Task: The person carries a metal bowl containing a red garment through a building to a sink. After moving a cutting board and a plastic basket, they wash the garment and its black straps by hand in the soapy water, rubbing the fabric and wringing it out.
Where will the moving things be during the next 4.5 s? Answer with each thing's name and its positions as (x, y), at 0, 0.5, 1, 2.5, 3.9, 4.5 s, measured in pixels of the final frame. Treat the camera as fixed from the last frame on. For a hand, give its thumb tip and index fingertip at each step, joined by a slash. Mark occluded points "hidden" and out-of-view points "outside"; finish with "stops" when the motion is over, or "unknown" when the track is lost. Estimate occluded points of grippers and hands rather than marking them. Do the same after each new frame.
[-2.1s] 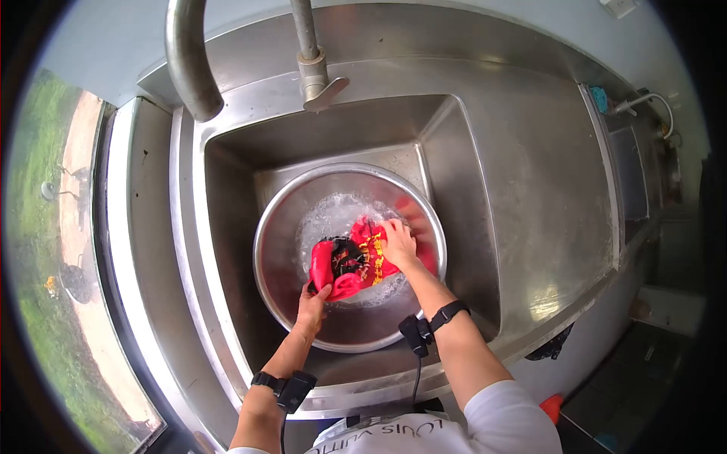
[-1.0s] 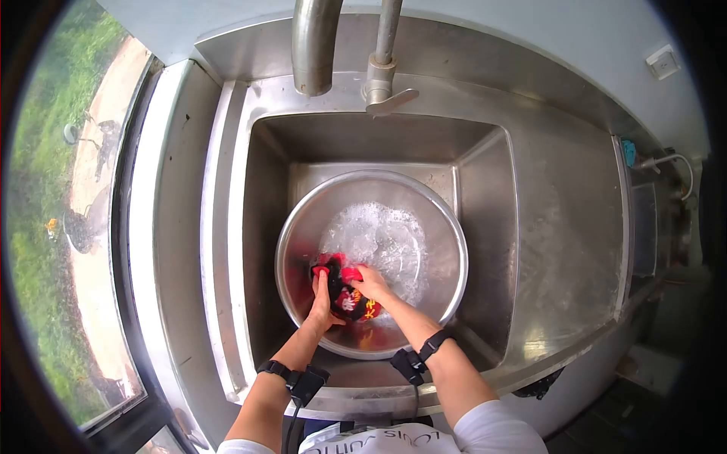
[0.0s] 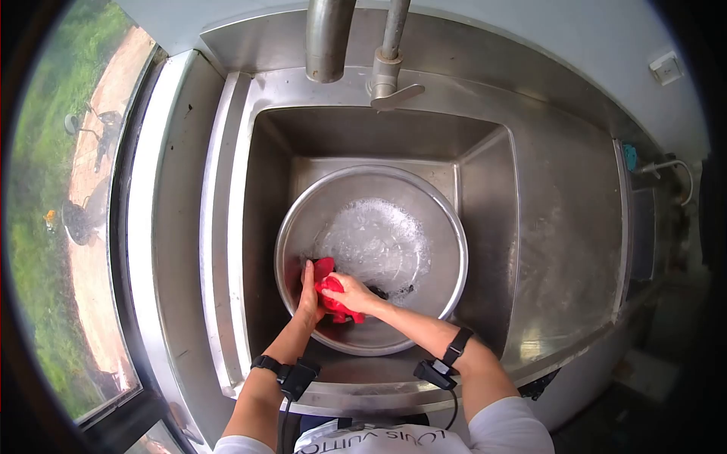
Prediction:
red apron with black straps: (334, 295) (364, 269) (328, 291) (429, 301) (382, 278) (416, 302)
left hand: (316, 265)/(332, 272) (342, 279)/(337, 269) (324, 268)/(338, 274) (382, 301)/(377, 273) (380, 294)/(346, 235) (345, 259)/(350, 261)
right hand: (324, 293)/(325, 282) (396, 248)/(403, 229) (321, 323)/(323, 305) (473, 264)/(442, 261) (445, 277)/(429, 273) (539, 261)/(513, 259)

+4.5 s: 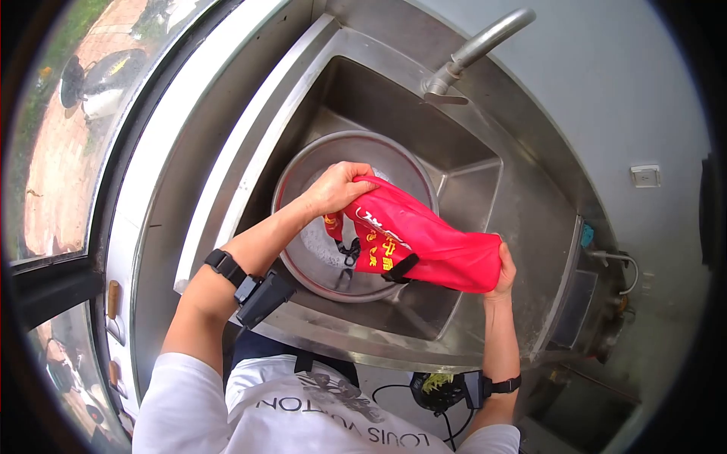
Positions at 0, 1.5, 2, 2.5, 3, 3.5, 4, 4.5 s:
red apron with black straps: (411, 239) (352, 210) (331, 207) (345, 211) (334, 218) (369, 209) (386, 231) (391, 230)
left hand: (373, 184)/(373, 189) (328, 203)/(321, 204) (320, 199)/(325, 205) (319, 195)/(304, 186) (312, 195)/(323, 201) (318, 221)/(316, 189) (289, 181)/(287, 184) (298, 170)/(305, 170)
right hand: (505, 243)/(487, 235) (376, 216)/(392, 205) (309, 232)/(317, 222) (380, 227)/(396, 209) (310, 228)/(316, 224) (418, 225)/(415, 222) (474, 266)/(464, 260) (475, 273)/(466, 262)

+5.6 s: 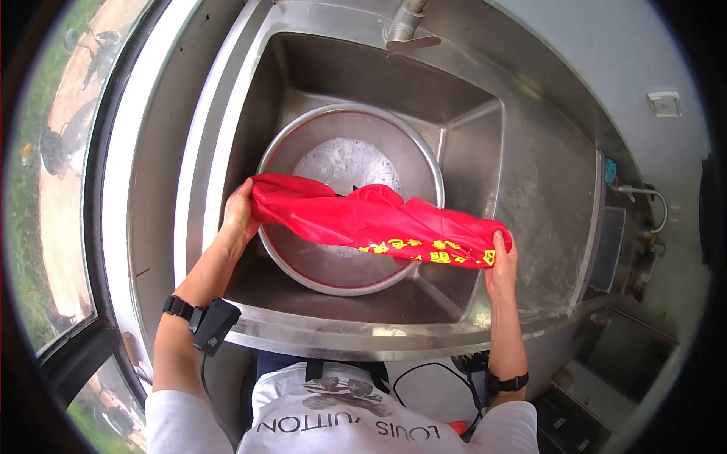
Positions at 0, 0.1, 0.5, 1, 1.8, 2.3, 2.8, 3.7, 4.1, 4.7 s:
red apron with black straps: (375, 225) (382, 218) (359, 241) (344, 260) (347, 248) (382, 258) (351, 192) (317, 202) (332, 204) (321, 210)
left hand: (251, 178)/(264, 179) (239, 178)/(254, 176) (261, 206)/(273, 207) (291, 296)/(307, 310) (275, 292)/(257, 270) (264, 311)/(258, 302) (296, 187)/(281, 179) (290, 239)/(302, 199) (327, 252)/(351, 232) (323, 286)/(322, 273)
right hand: (499, 233)/(494, 228) (520, 236)/(516, 227) (449, 270)/(447, 256) (344, 219)/(338, 189) (451, 246)/(449, 236) (515, 263)/(517, 260) (395, 205)/(409, 172) (349, 223)/(352, 205) (374, 281)/(361, 267) (346, 227)/(349, 214)

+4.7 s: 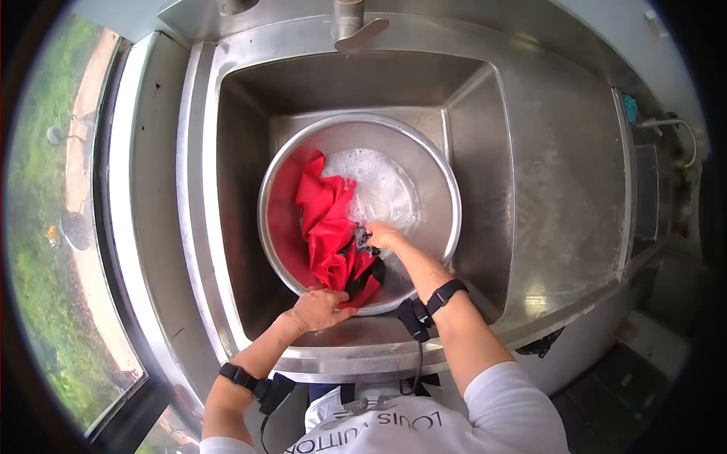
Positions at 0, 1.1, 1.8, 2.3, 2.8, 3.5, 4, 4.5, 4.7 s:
red apron with black straps: (333, 233) (339, 261) (341, 241) (342, 256) (342, 241) (343, 240) (349, 234) (347, 226) (345, 230)
left hand: (346, 313)/(345, 299) (323, 230)/(325, 235) (367, 246)/(368, 240) (324, 222)/(335, 210) (295, 231)/(304, 234) (271, 270)/(275, 272) (353, 250)/(354, 218) (353, 280)/(343, 282) (324, 299)/(318, 301)
right hand: (366, 241)/(366, 226) (424, 202)/(414, 199) (480, 143)/(471, 145) (437, 175)/(441, 143) (394, 215)/(389, 211) (419, 204)/(415, 206) (394, 233)/(374, 237) (404, 193)/(398, 197) (417, 191)/(416, 196)

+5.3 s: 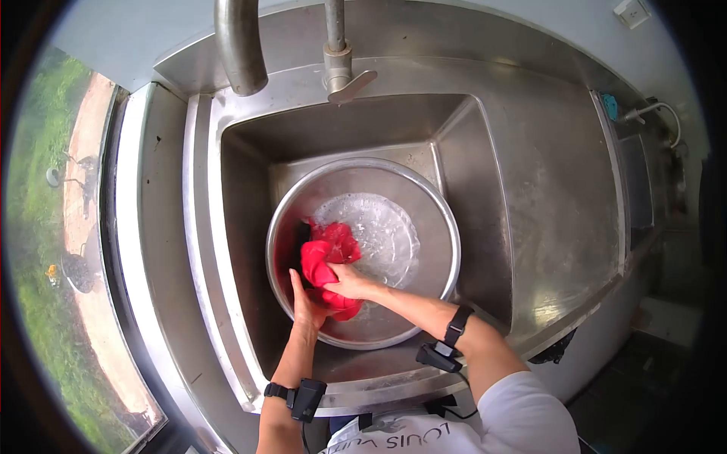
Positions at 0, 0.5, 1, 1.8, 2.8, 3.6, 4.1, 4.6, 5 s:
red apron with black straps: (331, 266) (353, 268) (314, 266) (335, 277) (323, 284) (342, 274) (335, 284) (327, 273) (338, 283)
left hand: (293, 269)/(314, 267) (330, 273)/(330, 266) (297, 274)/(327, 270) (303, 273)/(318, 276) (301, 274)/(327, 272) (317, 276)/(316, 281) (312, 283)/(323, 273) (309, 276)/(311, 286) (333, 273)/(342, 268)
right hand: (326, 288)/(325, 271) (351, 247)/(362, 235) (321, 303)/(319, 295) (338, 277)/(340, 261) (325, 309)/(326, 295) (354, 269)/(358, 249) (322, 285)/(322, 266) (344, 278)/(340, 257) (324, 296)/(327, 288)

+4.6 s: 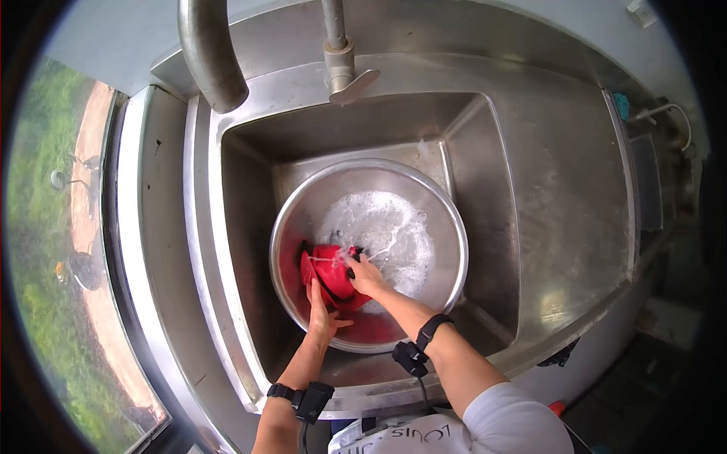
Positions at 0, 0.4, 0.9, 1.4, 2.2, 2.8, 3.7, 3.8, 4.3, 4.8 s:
red apron with black straps: (332, 276) (343, 286) (335, 266) (343, 278) (352, 288) (367, 258) (357, 258) (360, 254) (342, 290) (359, 259)
left hand: (313, 280)/(315, 288) (339, 275)/(348, 270) (322, 281)/(317, 292) (331, 283)/(335, 273) (317, 279)/(328, 283) (343, 299)/(342, 288) (317, 272)/(327, 267) (307, 277)/(312, 277) (319, 278)/(337, 274) (329, 296)/(319, 286)
right hand: (349, 281)/(346, 259) (328, 302)/(331, 294) (363, 280)/(364, 257) (346, 280)/(348, 264) (352, 277)/(351, 258) (385, 240)/(391, 217) (382, 249)/(383, 232) (389, 237)/(400, 214) (317, 337)/(320, 328) (397, 230)/(404, 214)

